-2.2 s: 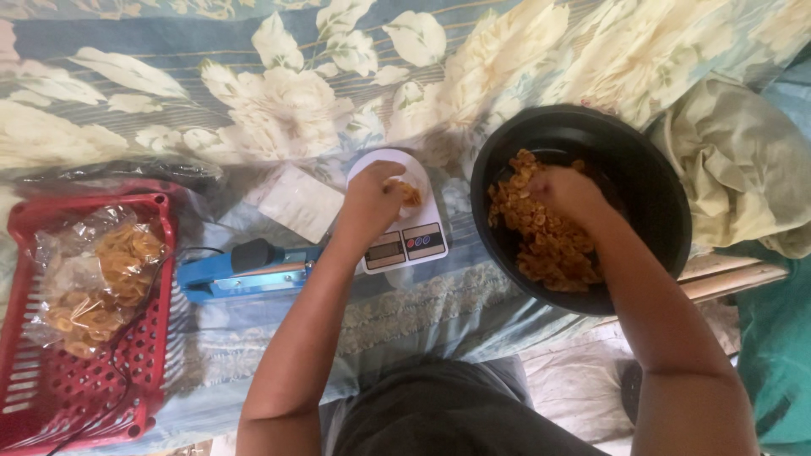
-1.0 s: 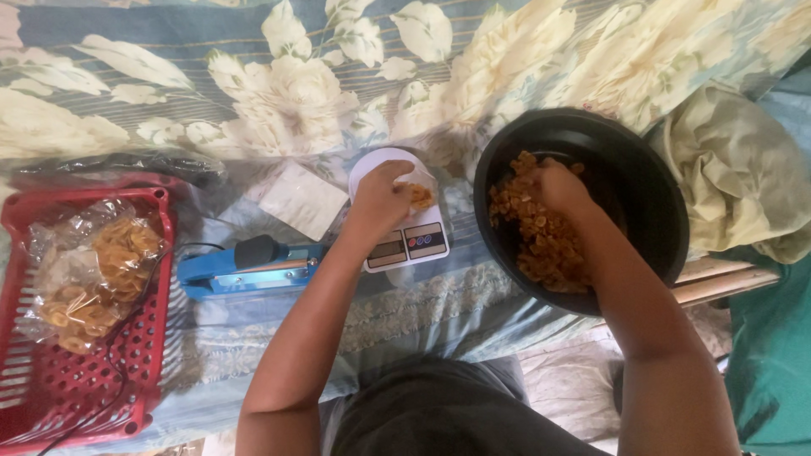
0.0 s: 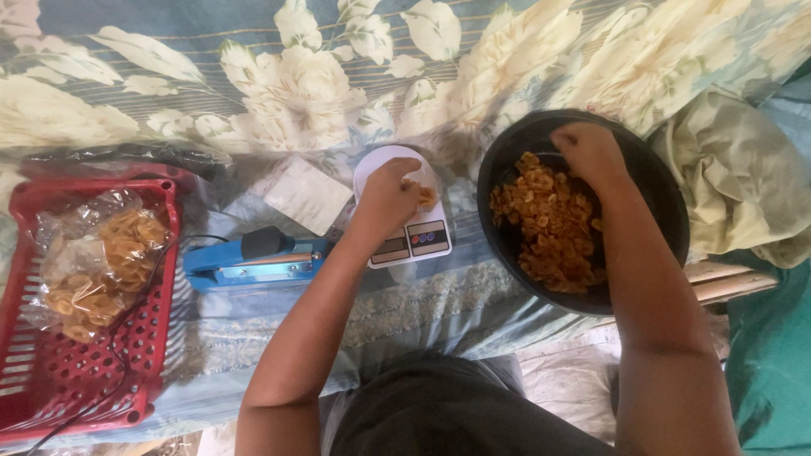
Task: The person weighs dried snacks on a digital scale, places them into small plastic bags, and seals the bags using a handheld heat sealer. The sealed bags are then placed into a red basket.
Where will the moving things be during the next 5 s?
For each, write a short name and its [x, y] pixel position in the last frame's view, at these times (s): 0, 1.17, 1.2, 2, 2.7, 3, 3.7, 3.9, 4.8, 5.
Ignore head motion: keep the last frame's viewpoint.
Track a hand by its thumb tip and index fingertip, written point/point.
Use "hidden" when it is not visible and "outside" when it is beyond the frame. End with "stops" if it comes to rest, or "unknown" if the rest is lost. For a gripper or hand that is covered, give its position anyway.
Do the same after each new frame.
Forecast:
small clear plastic bag of snacks: [423, 196] [398, 189] [397, 189] [393, 196] [386, 193] [379, 195] [393, 196] [393, 196] [422, 222] [428, 203]
left hand: [408, 187]/[417, 167] [381, 185]/[385, 172] [380, 185]/[384, 172] [390, 220]/[398, 210] [391, 241]/[390, 210] [390, 237]/[387, 208] [383, 241]/[401, 217] [384, 240]/[401, 218] [409, 220]/[397, 213] [411, 213]/[407, 205]
right hand: [551, 139]/[553, 141] [410, 174]/[420, 177] [410, 173]/[419, 175] [456, 214]/[457, 210] [413, 223]/[400, 207] [402, 213]/[396, 198] [522, 188]/[531, 179] [500, 203]/[506, 193] [451, 210]/[460, 208] [451, 211]/[459, 206]

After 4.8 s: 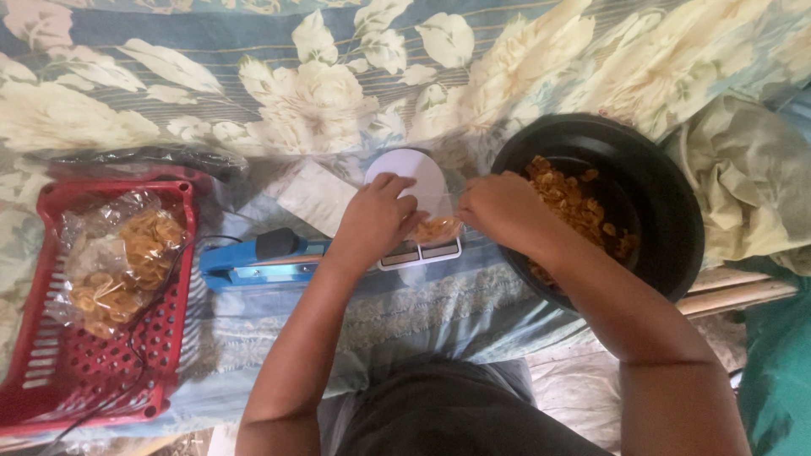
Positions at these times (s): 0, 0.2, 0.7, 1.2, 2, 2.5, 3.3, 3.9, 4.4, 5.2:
small clear plastic bag of snacks: [435, 224] [440, 206] [438, 186] [443, 175] [425, 189] [427, 196] [411, 189] [417, 198] [427, 198] [412, 214]
left hand: [422, 223]/[410, 215] [424, 216]/[420, 208] [420, 169]/[408, 131] [409, 194]/[415, 195] [392, 167]/[408, 159] [397, 179]/[404, 164] [378, 174]/[393, 170] [385, 176]/[402, 169] [385, 196]/[395, 181] [382, 196]/[392, 193]
right hand: [463, 214]/[472, 211] [463, 214]/[471, 209] [455, 162]/[447, 152] [475, 142]/[457, 144] [452, 172]/[447, 165] [448, 175]/[449, 170] [452, 193]/[445, 187] [442, 176]/[435, 173] [455, 173]/[444, 168] [437, 192]/[428, 184]

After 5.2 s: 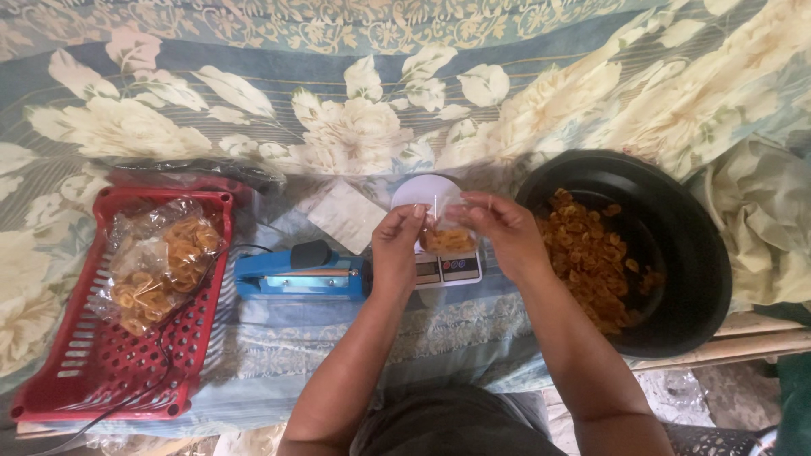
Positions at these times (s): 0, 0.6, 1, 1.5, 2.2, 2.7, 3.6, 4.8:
small clear plastic bag of snacks: [446, 231] [462, 224] [466, 223] [438, 245] [289, 254] [286, 255] stops
left hand: [418, 211]/[428, 209] [431, 237]/[433, 237] [431, 232]/[430, 219] [415, 226]/[424, 226] [284, 316]/[275, 294] [283, 313]/[278, 294] [291, 307]/[278, 300] [298, 306]/[255, 298]
right hand: [472, 211]/[463, 203] [493, 201]/[485, 197] [493, 203]/[484, 200] [457, 224]/[445, 218] [302, 286]/[289, 275] [315, 307]/[291, 303] [291, 302]/[263, 291] [286, 306]/[261, 287]

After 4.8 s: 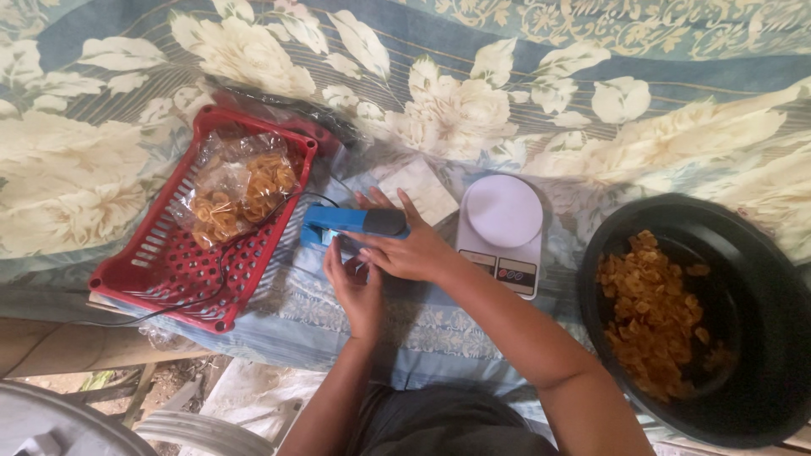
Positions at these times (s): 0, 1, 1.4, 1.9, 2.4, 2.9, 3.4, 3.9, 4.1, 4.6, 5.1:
small clear plastic bag of snacks: [373, 205] [372, 242] [369, 212] [380, 213] [377, 214] [379, 214] [377, 211] [375, 235] [373, 233] [371, 209] [370, 209]
left hand: [372, 258]/[336, 236] [379, 258]/[335, 234] [381, 257]/[337, 234] [383, 259]/[340, 236] [366, 249]/[372, 259] [375, 257]/[351, 250] [381, 257]/[366, 242] [384, 244]/[346, 223] [383, 241]/[345, 221] [384, 247]/[343, 226] [387, 250]/[337, 227]
right hand: [364, 254]/[348, 229] [399, 243]/[398, 240] [398, 246]/[381, 225] [412, 257]/[399, 238] [409, 258]/[396, 242] [411, 258]/[395, 242] [411, 258]/[394, 237] [390, 228]/[371, 211] [390, 223]/[372, 207] [399, 249]/[384, 226] [402, 251]/[384, 226]

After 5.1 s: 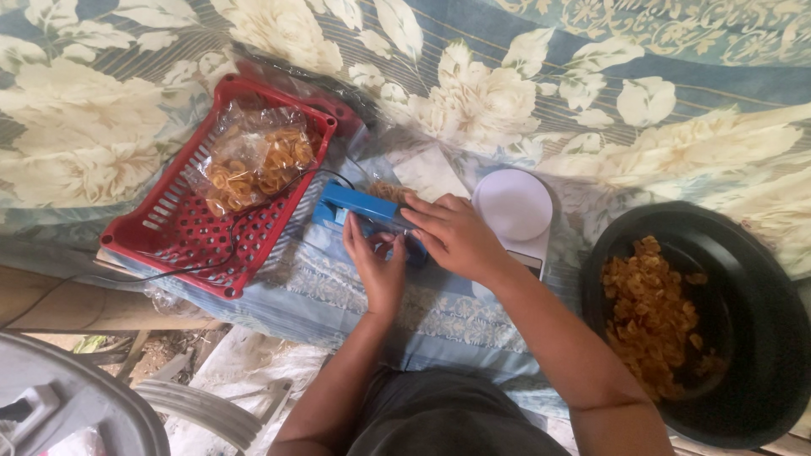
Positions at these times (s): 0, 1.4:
left hand: [400, 239]/[352, 211] [381, 234]/[386, 246]

